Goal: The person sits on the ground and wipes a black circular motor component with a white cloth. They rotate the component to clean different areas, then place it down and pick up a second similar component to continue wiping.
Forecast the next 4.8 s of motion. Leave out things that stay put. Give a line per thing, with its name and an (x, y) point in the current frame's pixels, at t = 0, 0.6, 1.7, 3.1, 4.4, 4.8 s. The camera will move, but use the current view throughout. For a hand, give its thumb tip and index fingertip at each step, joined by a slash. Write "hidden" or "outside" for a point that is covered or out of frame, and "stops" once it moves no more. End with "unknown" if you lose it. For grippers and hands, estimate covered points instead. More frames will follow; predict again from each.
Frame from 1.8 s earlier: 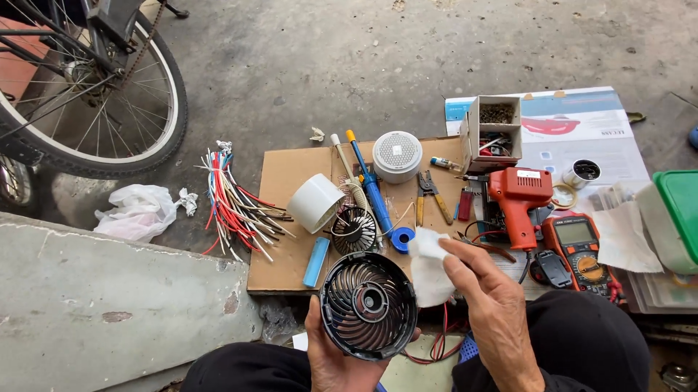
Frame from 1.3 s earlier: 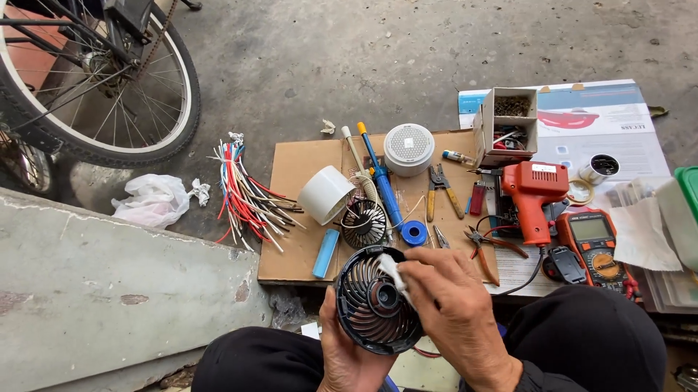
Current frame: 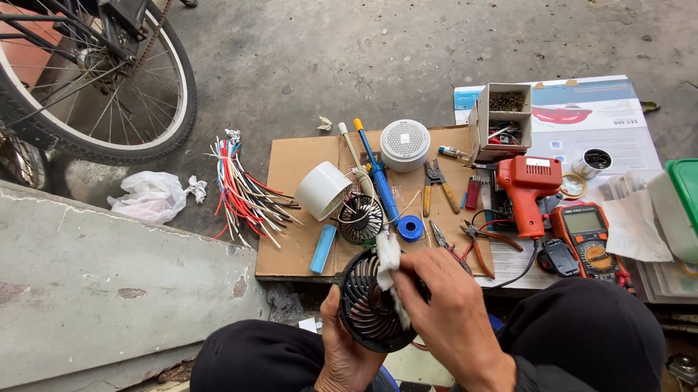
black circular fan grille: (376, 301) (377, 306) (370, 281) (356, 268) (342, 275) (329, 280)
white wiping cloth: (389, 267) (374, 268) (455, 271) (407, 301) (367, 273) (327, 258)
left hand: (335, 287)/(381, 266) (346, 286)/(391, 270) (321, 274)/(368, 251) (304, 264)/(331, 227) (293, 272)/(334, 223) (294, 275)/(325, 229)
right hand: (390, 277)/(390, 268) (378, 282)/(380, 274) (463, 280)/(457, 270) (402, 279)/(400, 269) (388, 281)/(387, 267) (335, 268)/(326, 253)

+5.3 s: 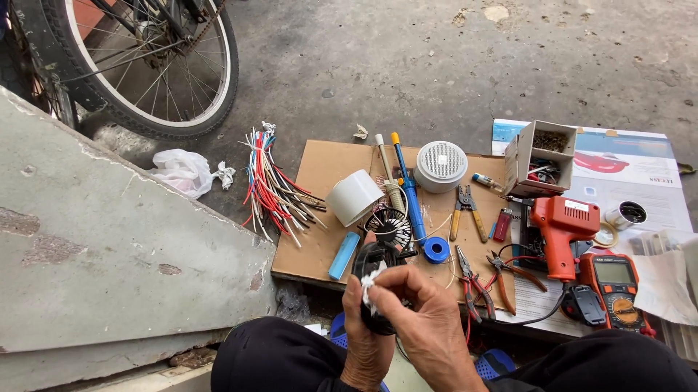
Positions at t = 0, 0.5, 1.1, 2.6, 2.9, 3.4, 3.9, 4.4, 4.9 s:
black circular fan grille: (377, 285) (377, 289) (376, 284) (377, 298) (379, 299) (385, 301) (389, 299) (396, 295) (384, 295)
white wiping cloth: (371, 285) (379, 285) (392, 271) (420, 278) (415, 268) (417, 266) (419, 264) (410, 268) (400, 272)
left hand: (351, 278)/(379, 243) (360, 282)/(373, 243) (398, 290)/(353, 245) (338, 281)/(372, 246) (336, 279)/(379, 248) (365, 286)/(378, 250) (374, 284)/(377, 242) (399, 297)/(382, 243) (349, 271)/(377, 247)
right hand: (373, 289)/(373, 290) (384, 280)/(385, 286) (398, 269)/(401, 270) (434, 278)/(430, 257) (416, 270)/(419, 257) (396, 272)/(404, 284) (422, 276)/(419, 260) (437, 286)/(437, 282) (408, 277)/(410, 277)

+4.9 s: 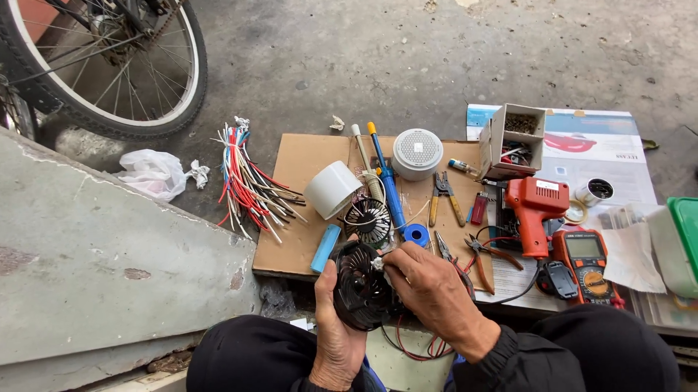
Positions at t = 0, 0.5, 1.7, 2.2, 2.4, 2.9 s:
black circular fan grille: (363, 286) (371, 289) (381, 300) (372, 291) (370, 281) (318, 269)
white wiping cloth: (378, 262) (379, 246) (393, 328) (384, 320) (361, 311) (387, 285)
left hand: (326, 266)/(355, 239) (352, 277)/(358, 238) (347, 267)/(389, 252) (344, 259)/(381, 253) (342, 256)/(372, 263) (275, 241)/(308, 231)
right hand: (386, 268)/(388, 267) (385, 253)/(389, 252) (399, 324)/(405, 329) (389, 319)/(388, 320) (370, 316)/(367, 311) (395, 303)/(393, 294)

